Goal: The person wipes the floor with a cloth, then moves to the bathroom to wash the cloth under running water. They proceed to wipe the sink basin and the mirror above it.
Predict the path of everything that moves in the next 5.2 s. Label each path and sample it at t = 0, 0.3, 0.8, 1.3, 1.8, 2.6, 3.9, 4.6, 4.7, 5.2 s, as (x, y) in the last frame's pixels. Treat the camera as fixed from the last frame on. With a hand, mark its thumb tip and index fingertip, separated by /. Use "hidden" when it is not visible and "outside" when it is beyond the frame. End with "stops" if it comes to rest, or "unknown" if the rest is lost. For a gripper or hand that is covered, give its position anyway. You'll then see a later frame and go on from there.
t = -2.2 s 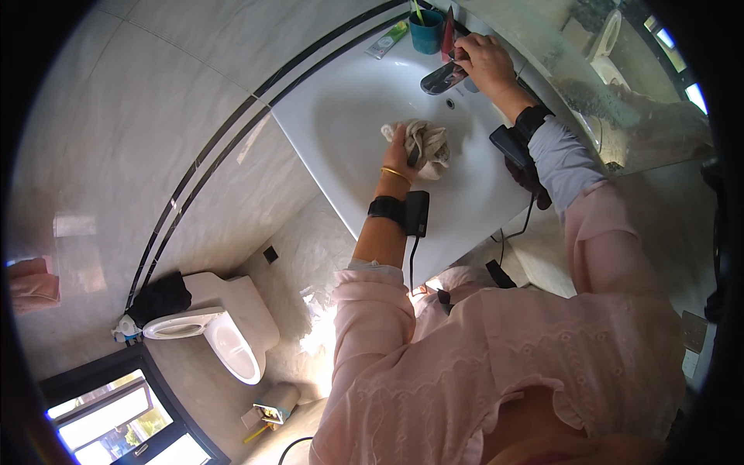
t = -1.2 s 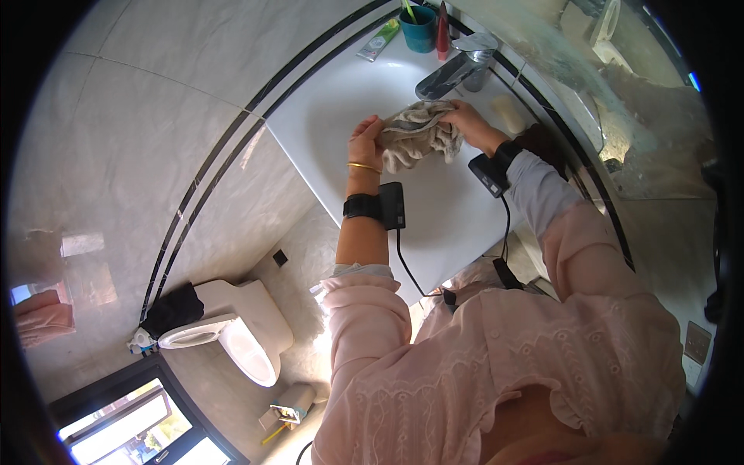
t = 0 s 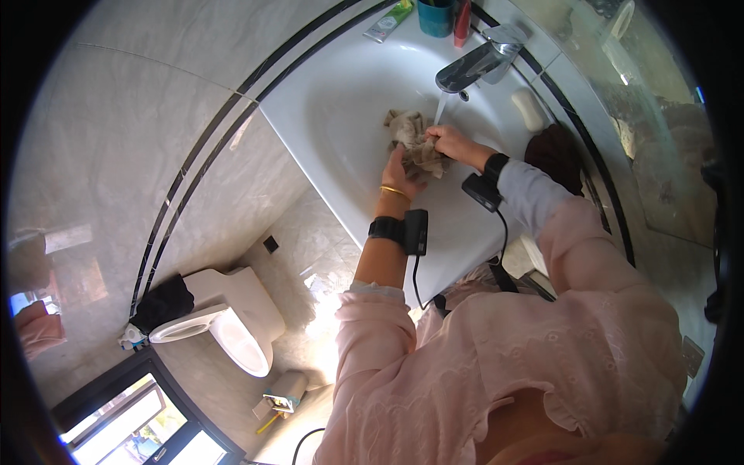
beige cloth with grey stripes: (416, 143) (411, 148) (415, 138) (404, 142) (404, 148) (430, 157) (420, 147) (422, 169) (431, 159) (417, 139)
left hand: (399, 147)/(409, 151) (415, 142)/(426, 139) (406, 144)/(405, 135) (382, 156)/(379, 152) (388, 135)/(409, 128) (403, 162)/(388, 149) (392, 133)/(416, 131) (405, 138)/(419, 134) (410, 138)/(419, 138) (379, 132)/(389, 128)
right hand: (434, 145)/(425, 143) (402, 163)/(407, 163) (443, 118)/(444, 118) (437, 146)/(426, 137) (399, 165)/(395, 159) (450, 129)/(456, 128) (411, 136)/(408, 124) (405, 147)/(417, 147) (414, 125)/(425, 126) (432, 121)/(435, 117)

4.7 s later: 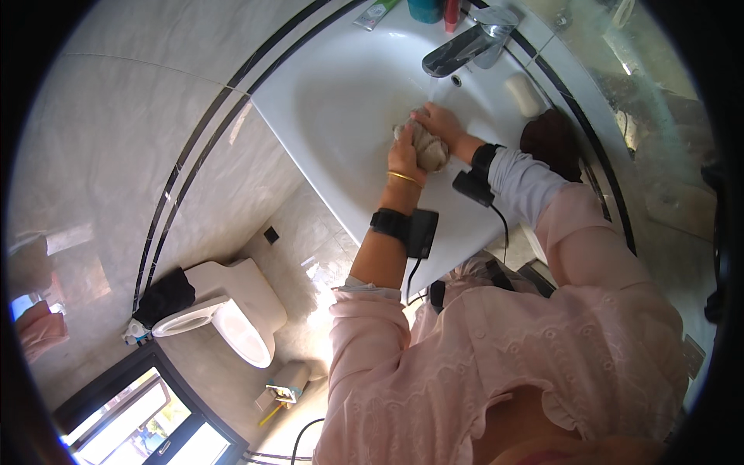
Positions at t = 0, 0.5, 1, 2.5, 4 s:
beige cloth with grey stripes: (425, 146) (411, 126) (405, 138) (414, 135) (425, 143)
left hand: (403, 126)/(413, 126) (371, 120)/(382, 116) (385, 121)/(408, 113) (389, 122)/(415, 124) (400, 134)/(412, 125)
right hand: (407, 113)/(419, 114) (425, 108)/(429, 105) (387, 141)/(397, 141) (402, 120)/(406, 121) (420, 108)/(415, 119)

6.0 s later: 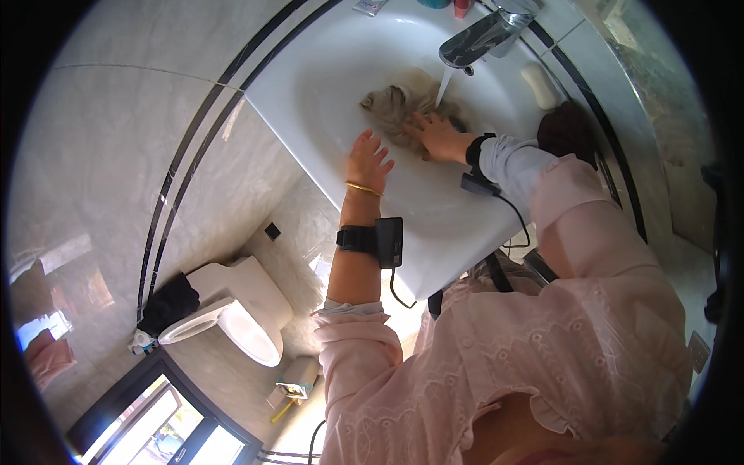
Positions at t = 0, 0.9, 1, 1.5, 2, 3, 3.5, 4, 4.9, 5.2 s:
beige cloth with grey stripes: (402, 115) (395, 163) (399, 159) (399, 147) (400, 143) (395, 101) (397, 114) (394, 146) (400, 114) (399, 110)
left hand: (370, 136)/(369, 132) (390, 136)/(400, 131) (395, 134)/(403, 131) (373, 135)/(367, 135) (377, 127)/(377, 124) (381, 145)/(372, 131) (376, 133)/(376, 138) (374, 125)/(392, 119) (375, 132)/(355, 120) (380, 138)/(363, 126)
right hand: (436, 142)/(412, 122) (386, 149)/(390, 143) (393, 132)/(395, 132) (441, 123)/(437, 121) (412, 122)/(411, 126) (434, 130)/(416, 115) (423, 130)/(403, 126) (392, 159)/(392, 144) (421, 114)/(422, 91) (423, 126)/(405, 103)

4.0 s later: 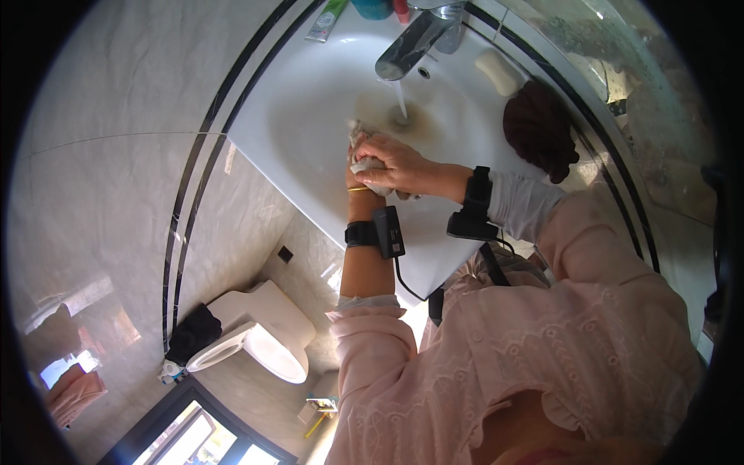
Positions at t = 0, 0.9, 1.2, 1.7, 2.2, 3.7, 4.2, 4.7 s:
beige cloth with grey stripes: (369, 163) (375, 128) (374, 124) (384, 172) (372, 180) (352, 132) (369, 153) (387, 149)
left hand: (351, 144)/(367, 135) (346, 153)/(329, 144) (352, 158)/(338, 148) (360, 143)/(377, 139) (363, 148)/(375, 139) (358, 149)/(378, 150) (370, 147)/(380, 143) (368, 140)/(371, 130)
right hand: (361, 178)/(361, 162) (394, 124)/(393, 102) (400, 135)/(379, 116) (376, 168)/(367, 169) (358, 166)/(361, 162) (401, 143)/(379, 140) (369, 193)/(364, 179) (387, 135)/(393, 129)

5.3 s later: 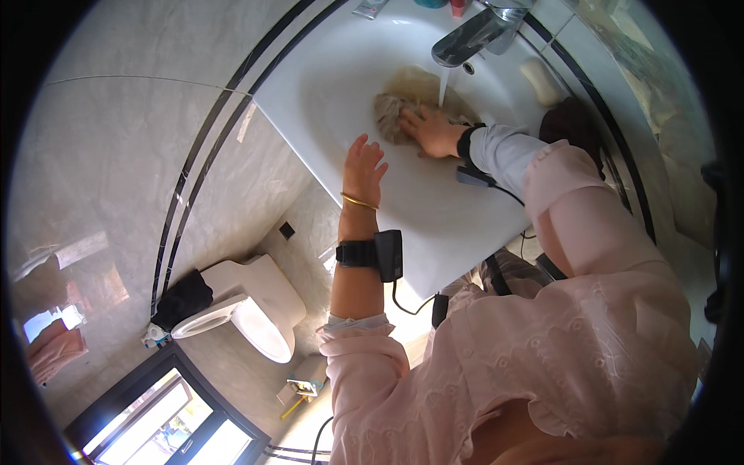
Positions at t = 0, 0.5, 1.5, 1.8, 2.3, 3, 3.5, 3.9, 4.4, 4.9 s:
beige cloth with grey stripes: (402, 119) (410, 120) (425, 146) (422, 120) (409, 124) (400, 165) (418, 158) (408, 117) (403, 112) (402, 107)
left hand: (368, 144)/(365, 135) (374, 138)/(373, 140) (405, 128)/(413, 125) (381, 125)/(364, 111) (382, 143)/(377, 134) (404, 140)/(413, 137) (400, 139)/(407, 139) (361, 120)/(348, 113) (377, 144)/(375, 137) (392, 140)/(398, 143)
right hand: (427, 136)/(404, 113) (436, 118)/(412, 103) (413, 123)/(415, 120) (443, 111)/(443, 107) (437, 127)/(414, 109) (412, 172)/(397, 161) (399, 127)/(405, 130) (429, 105)/(437, 90) (442, 125)/(428, 100) (433, 117)/(417, 115)

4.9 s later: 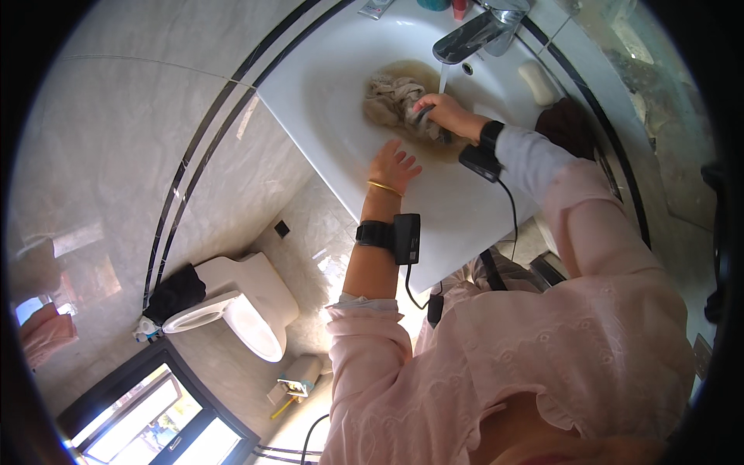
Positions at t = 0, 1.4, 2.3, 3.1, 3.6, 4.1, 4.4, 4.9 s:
beige cloth with grey stripes: (402, 106) (408, 121) (401, 165) (390, 165) (391, 167) (404, 147) (431, 140) (420, 142)
left hand: (392, 137)/(398, 140) (393, 147)/(388, 139) (383, 163)/(394, 154) (369, 168)/(380, 155) (369, 169)/(380, 157) (380, 157)/(398, 140) (393, 139)/(430, 125) (444, 140)/(442, 133)
right hand: (433, 116)/(417, 113) (429, 138)/(422, 125) (426, 141)/(413, 130) (439, 125)/(438, 123) (431, 108)/(431, 109) (430, 98)/(419, 109) (450, 84)/(418, 87) (395, 109)/(404, 93)

